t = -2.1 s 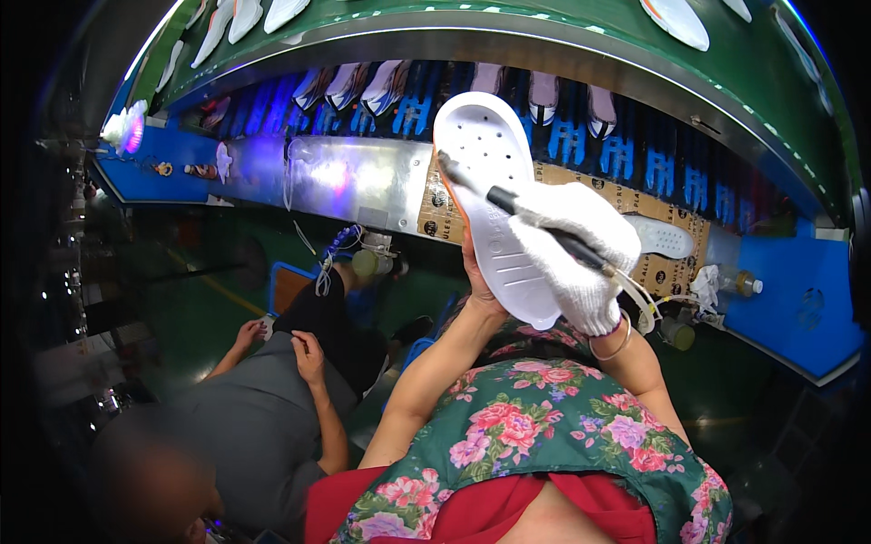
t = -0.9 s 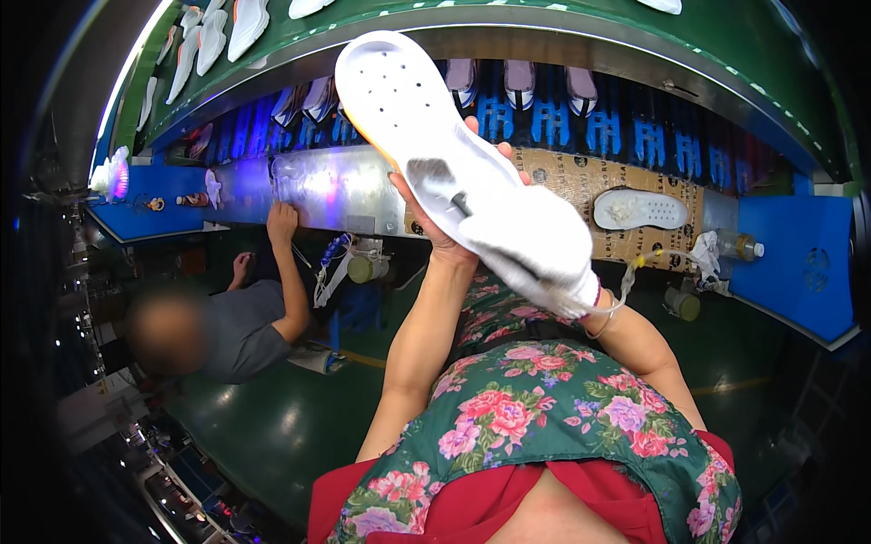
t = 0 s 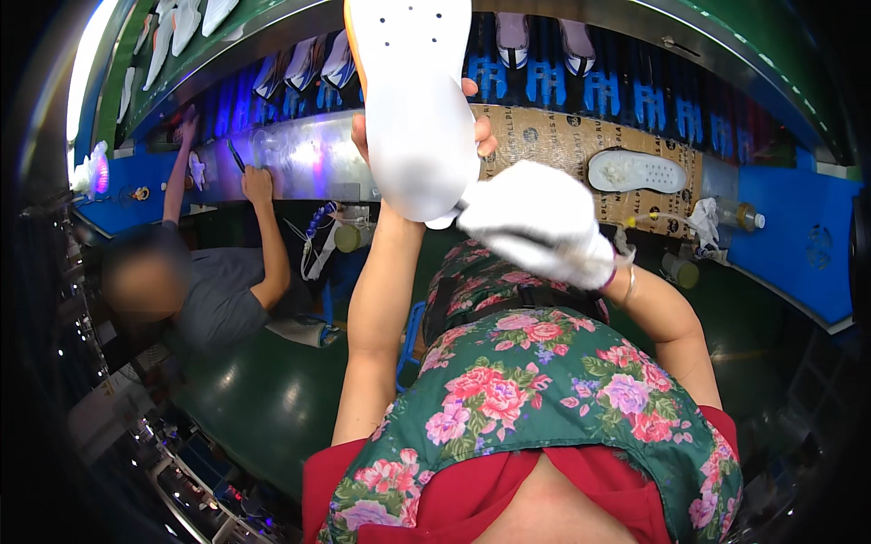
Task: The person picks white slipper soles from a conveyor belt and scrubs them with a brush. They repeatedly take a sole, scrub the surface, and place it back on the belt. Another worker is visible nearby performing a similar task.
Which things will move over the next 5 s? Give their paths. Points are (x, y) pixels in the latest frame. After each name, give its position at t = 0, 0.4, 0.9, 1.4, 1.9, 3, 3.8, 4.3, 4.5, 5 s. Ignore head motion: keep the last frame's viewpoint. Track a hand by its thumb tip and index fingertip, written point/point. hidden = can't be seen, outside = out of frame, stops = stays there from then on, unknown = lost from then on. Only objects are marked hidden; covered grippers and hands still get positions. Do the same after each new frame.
black-handled brush with tube: (464, 208) (449, 224) (450, 234) (466, 206) (481, 184) (602, 186) (579, 186) (567, 156) (594, 133) (449, 177)
white sole with orange trim: (414, 92) (428, 89) (475, 94) (466, 79) (455, 85) (455, 94) outside stops
white sole with orange trim: outside outside outside outside outside outside outside outside (289, 130) (429, 224)
left hand: (339, 123)/(457, 76) (324, 99)/(480, 82) (387, 72)/(491, 74) (376, 65)/(487, 63) (379, 75)/(476, 57) (333, 124)/(474, 69) outside (247, 66)/(239, 65) (212, 155)/(193, 149) (389, 183)/(445, 167)
right hand: (486, 234)/(471, 222) (476, 259)/(455, 255) (481, 277)/(451, 267) (492, 230)/(484, 210) (500, 212)/(497, 187) (619, 197)/(619, 178) (595, 192)/(594, 179) (585, 157)/(579, 147) (612, 136)/(600, 120) (467, 196)/(461, 170)

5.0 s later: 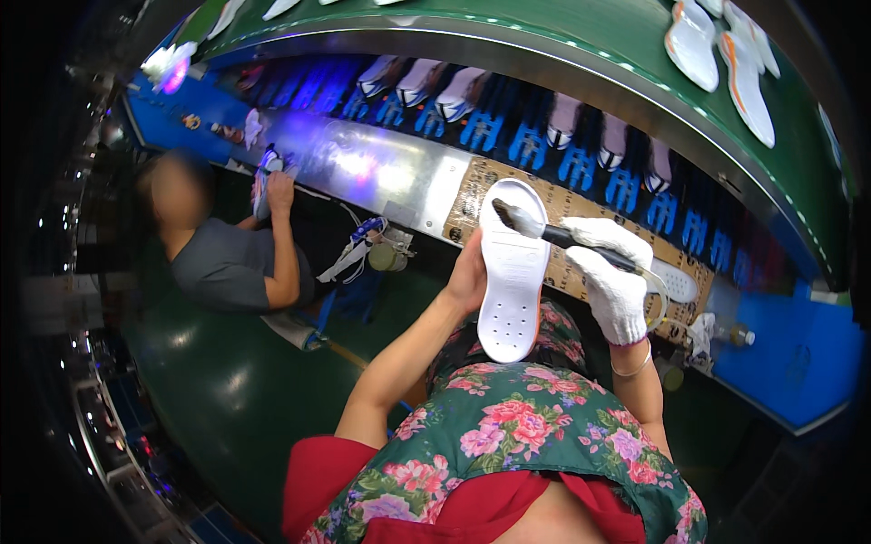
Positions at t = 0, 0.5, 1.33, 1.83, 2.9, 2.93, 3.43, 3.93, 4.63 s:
black-handled brush with tube: (558, 237) (566, 212) (526, 234) (518, 223) (503, 263) (507, 258) (518, 242) (513, 252) (534, 248)
white sole with orange trim: (513, 269) (532, 244) (519, 222) (499, 185) (495, 150) (498, 148) (549, 158) (565, 195) (559, 201)
left hand: (475, 221)/(522, 226) (465, 211)/(547, 205) (468, 203)/(527, 191) (429, 171)/(532, 183) (422, 122)/(526, 140) (425, 120)/(529, 143) (484, 100)/(577, 155) (567, 138)/(580, 176) (583, 163)/(560, 186)
right hand: (567, 256)/(570, 235) (572, 246)/(579, 223) (544, 262)/(542, 239) (527, 262)/(521, 240) (518, 280)/(516, 267) (521, 276)/(520, 262) (524, 277)/(517, 261) (521, 286)/(514, 273) (545, 275)/(542, 261)

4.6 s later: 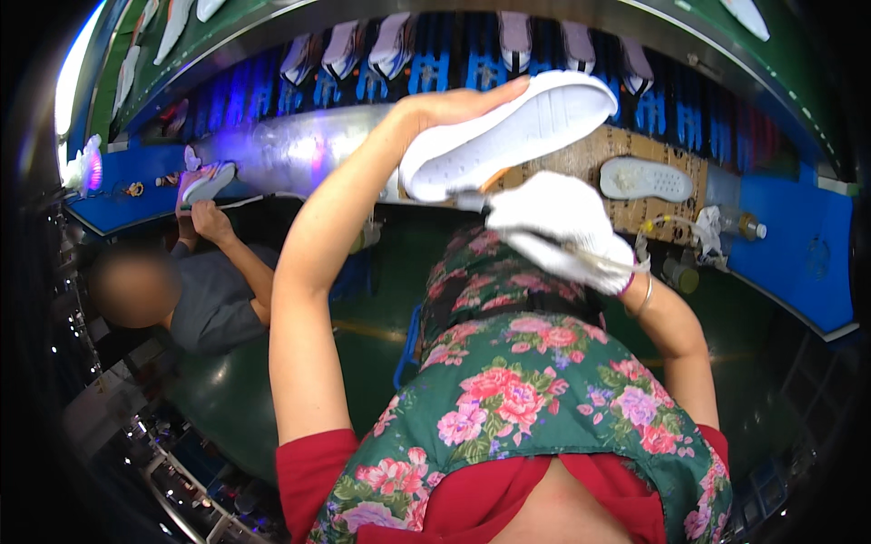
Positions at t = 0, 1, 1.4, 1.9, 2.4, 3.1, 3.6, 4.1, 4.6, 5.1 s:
black-handled brush with tube: (487, 207) (532, 179) (506, 129) (508, 118) (492, 128) (519, 143) (485, 178) (505, 174) (478, 230) (478, 236)
white sole with orange trim: (504, 140) (485, 143) (471, 139) (512, 125) (513, 117) (495, 99) (478, 84) (476, 61) (483, 59) (536, 84)
left hand: (521, 84)/(507, 114) (418, 173)/(483, 122) (419, 161)/(490, 118) (470, 161)/(527, 130) (461, 146)/(535, 124) (422, 125)/(509, 88) (403, 111)/(521, 86) (384, 101)/(506, 70) (372, 79)/(509, 63) (394, 66)/(529, 85)
right hand: (510, 232)/(501, 220) (544, 215)/(545, 190) (528, 190)/(519, 151) (516, 185)/(531, 127) (514, 182)/(532, 137) (524, 188)/(531, 155) (505, 217)/(503, 191) (511, 213)/(511, 195) (500, 245)/(500, 229) (498, 261)/(493, 250)

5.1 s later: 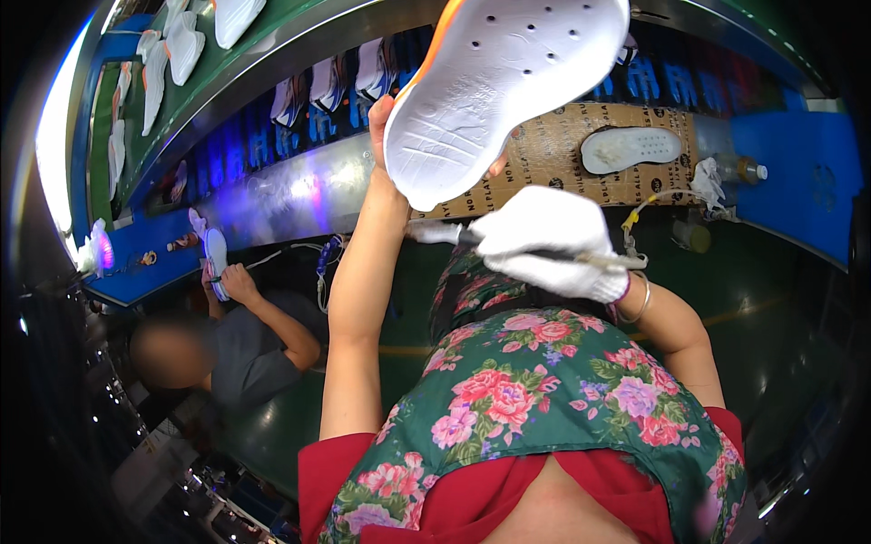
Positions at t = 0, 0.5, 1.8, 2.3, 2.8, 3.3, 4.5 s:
black-handled brush with tube: (471, 237) (468, 236) (580, 169) (526, 158) (484, 174) (437, 190) (402, 215)
white sole with orange trim: (483, 84) (469, 88) hidden outside stops
white sole with orange trim: (238, 18) (238, 18) (238, 18) (235, 18) (362, 237) (445, 227) (392, 228)
left hand: (360, 99)/(489, 85) (360, 98)/(485, 78) outside (236, 69)/(231, 59) (275, 201)/(283, 178) (389, 211)/(489, 216) (345, 225)/(407, 169)
right hand: (496, 256)/(486, 247) (493, 242)/(486, 223) (593, 178)/(595, 162) (546, 156)/(541, 145) (511, 174)/(495, 151) (458, 208)/(455, 183) (431, 252)/(411, 235)

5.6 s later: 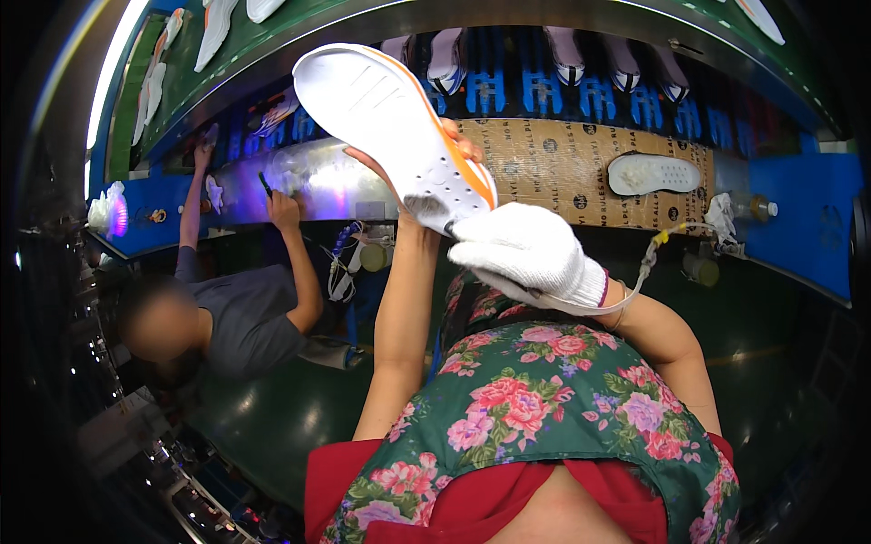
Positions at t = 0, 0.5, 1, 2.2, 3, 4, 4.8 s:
black-handled brush with tube: (455, 228) (460, 227) (466, 218) (539, 156) (487, 121) (463, 148) (487, 150)
white sole with orange trim: (400, 139) (418, 123) (486, 129) (507, 151) (465, 156) (463, 119) (431, 96)
left hand: (336, 160)/(438, 130) (346, 122)/(458, 101) (425, 88)/(487, 95) (479, 140)/(514, 127) (428, 173)/(487, 132) (416, 145)/(490, 98) (381, 119)/(475, 73)
right hand: (479, 259)/(464, 250) (484, 265)/(471, 256) (487, 252)/(468, 242) (554, 168)/(551, 156) (513, 176)/(501, 140) (491, 184)/(486, 148) (502, 193)/(494, 166)

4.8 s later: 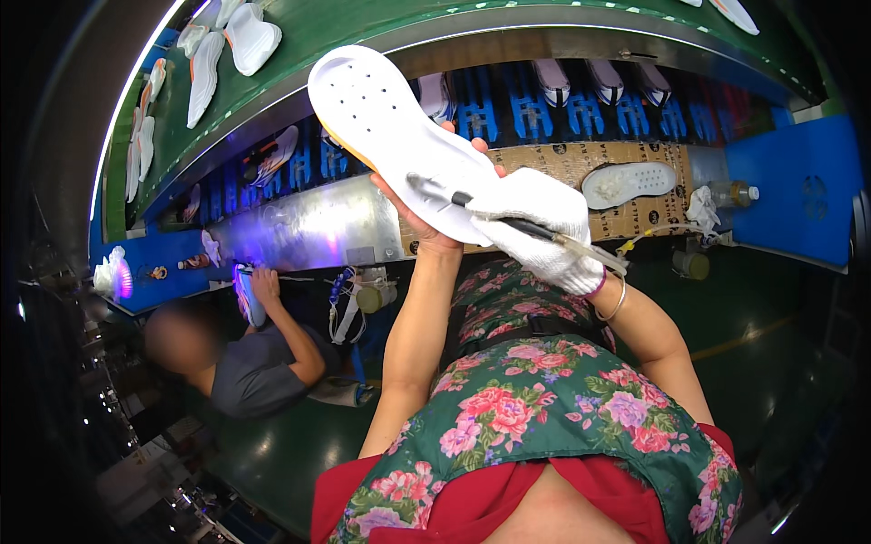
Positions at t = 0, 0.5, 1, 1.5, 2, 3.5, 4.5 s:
black-handled brush with tube: (464, 200) (458, 263) (470, 228) (458, 245) (449, 245) (512, 202) (441, 209)
white sole with orange trim: (408, 150) (415, 143) (465, 134) (488, 140) (458, 125) outside outside
white sole with orange trim: (252, 39) (252, 39) (252, 39) (252, 39) (252, 39) (251, 46) (442, 270)
left hand: (365, 178)/(446, 124) (360, 173)/(461, 136) (370, 145)/(481, 132) (390, 132)/(482, 122) (372, 136)/(460, 118) (266, 59)/(248, 50) (390, 222)/(452, 211)
right hand: (482, 238)/(471, 214) (482, 277)/(473, 266) (491, 260)/(483, 246) (482, 271)/(472, 262) (473, 256)/(466, 237) (530, 203)/(527, 191) (462, 223)/(454, 199)

